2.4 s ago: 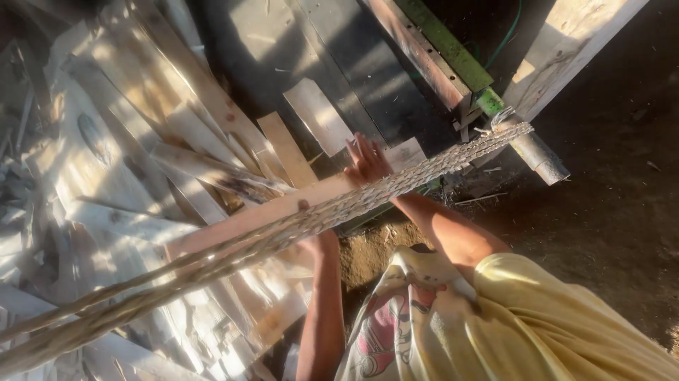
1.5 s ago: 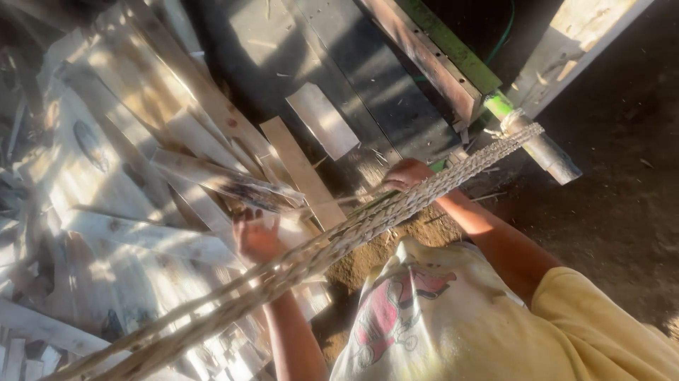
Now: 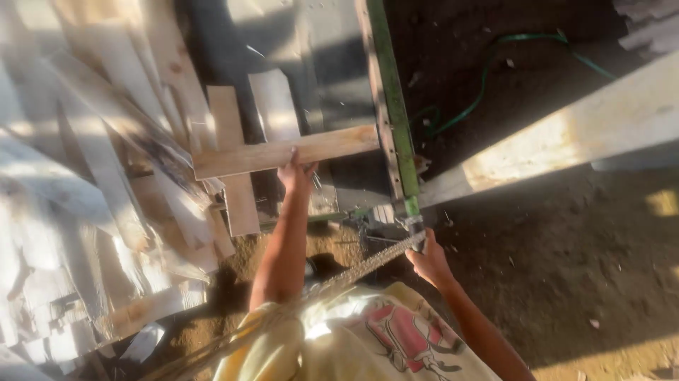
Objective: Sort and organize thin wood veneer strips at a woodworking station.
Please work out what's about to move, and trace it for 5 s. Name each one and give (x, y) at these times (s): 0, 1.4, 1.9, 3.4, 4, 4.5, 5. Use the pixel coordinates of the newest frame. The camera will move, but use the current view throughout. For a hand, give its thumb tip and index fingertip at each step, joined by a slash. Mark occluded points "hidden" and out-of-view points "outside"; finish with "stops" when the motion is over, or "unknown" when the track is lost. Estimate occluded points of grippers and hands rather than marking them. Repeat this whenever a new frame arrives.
short veneer strip: (286, 152) (72, 122) (103, 116) hidden hidden hidden hidden
long knotted veneer strip: hidden outside outside (17, 152) (150, 166) (219, 152) (225, 157)
green cutter lever with blade: (389, 106) hidden hidden (411, 87) (413, 69) (454, 56) (417, 90)
braided rope: (308, 300) hidden hidden hidden (185, 207) (298, 235) (357, 280)
left hand: (293, 144)/(288, 144) (90, 241)/(102, 233) (118, 220)/(107, 220) (111, 162)/(113, 153) (236, 155)/(232, 149) (280, 140)/(278, 136) (276, 146)/(271, 143)
right hand: (407, 245)/(419, 225) (130, 192)/(138, 170) (179, 205)/(163, 168) (319, 209)/(330, 193) (464, 227)/(456, 205) (476, 227)/(490, 218) (435, 245)/(449, 225)

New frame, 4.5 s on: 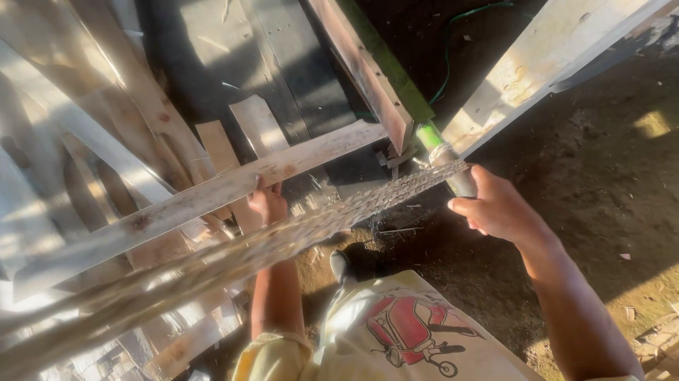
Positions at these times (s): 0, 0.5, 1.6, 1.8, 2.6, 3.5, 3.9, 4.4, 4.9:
long knotted veneer strip: (202, 201) (209, 204) (298, 142) (293, 156) (237, 174) (271, 150) (269, 161) (277, 155) (291, 156)
green cutter lever with blade: (377, 64) (365, 98) (368, 90) stops
braided rope: (255, 252) (351, 285) (364, 267) stops
thin wood sliver: hidden hidden hidden hidden (299, 122) (343, 144) stops
left hand: (257, 175)/(255, 172) (254, 181)/(249, 180) (325, 237)/(328, 228) (311, 254)/(314, 245) (281, 252)/(276, 248) (295, 254)/(290, 250) (291, 261)/(288, 258) (296, 261)/(293, 254) (305, 256)/(301, 249)
right hand: (451, 207)/(462, 196) (427, 235)/(435, 212) (411, 231)/(396, 220) (341, 214)/(337, 205) (354, 204)/(351, 205) (315, 190)/(320, 190) (295, 177)/(297, 177) (298, 168)/(304, 170) (316, 163)/(316, 167)

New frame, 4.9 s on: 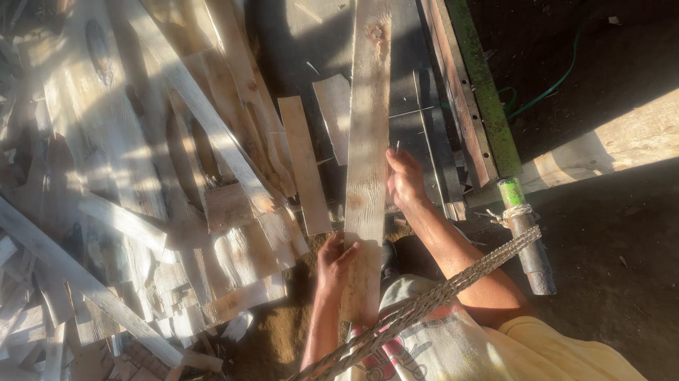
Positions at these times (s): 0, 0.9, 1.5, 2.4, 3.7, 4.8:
long knotted veneer strip: (367, 143) (333, 175) (178, 260) (345, 124) (416, 56) (431, 71)
green cutter lever with blade: (472, 95) (472, 95) (472, 95) (472, 95) (503, 84) (482, 91)
braided rope: (424, 304) (424, 304) (424, 304) (424, 304) (413, 327) (411, 313)
left hand: (359, 244)/(357, 236) (308, 254)/(303, 224) (156, 290)/(158, 271) (386, 215)/(391, 213) (440, 182)/(422, 154) (440, 167)/(422, 140)
right hand: (391, 151)/(390, 156) (360, 148)/(351, 135) (234, 223)/(232, 214) (434, 216)/(435, 203) (510, 261)/(527, 218) (504, 255)/(522, 219)

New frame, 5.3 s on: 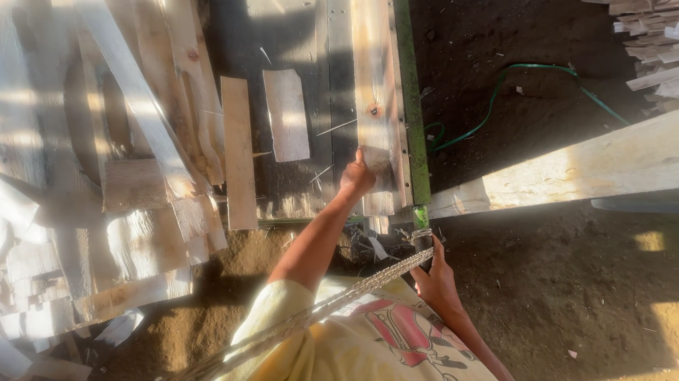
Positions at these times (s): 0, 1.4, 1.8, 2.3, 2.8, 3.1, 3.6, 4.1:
long knotted veneer strip: (372, 90) (369, 80) (371, 80) (373, 96) (370, 87) (363, 98) (363, 146) (352, 164)
green cutter lever with blade: (408, 106) (405, 95) (410, 97) (411, 105) (404, 105) (410, 112) (415, 127) (415, 127)
braided rope: (313, 312) (339, 306) (350, 312) (386, 296) (364, 301) (356, 313) (215, 309) (215, 309)
left hand: (372, 172)/(354, 147) (375, 171)/(362, 147) (369, 174)/(361, 153) (367, 182)/(361, 155) (372, 181)/(354, 149) (364, 193)/(351, 177) (352, 246)/(353, 237) (331, 274)/(332, 261)
right hand: (413, 266)/(431, 234) (414, 266)/(424, 240) (417, 268)/(430, 240) (421, 274)/(434, 246) (406, 272)/(413, 258) (415, 273)/(426, 257) (372, 256)/(365, 253) (350, 264)/(356, 256)

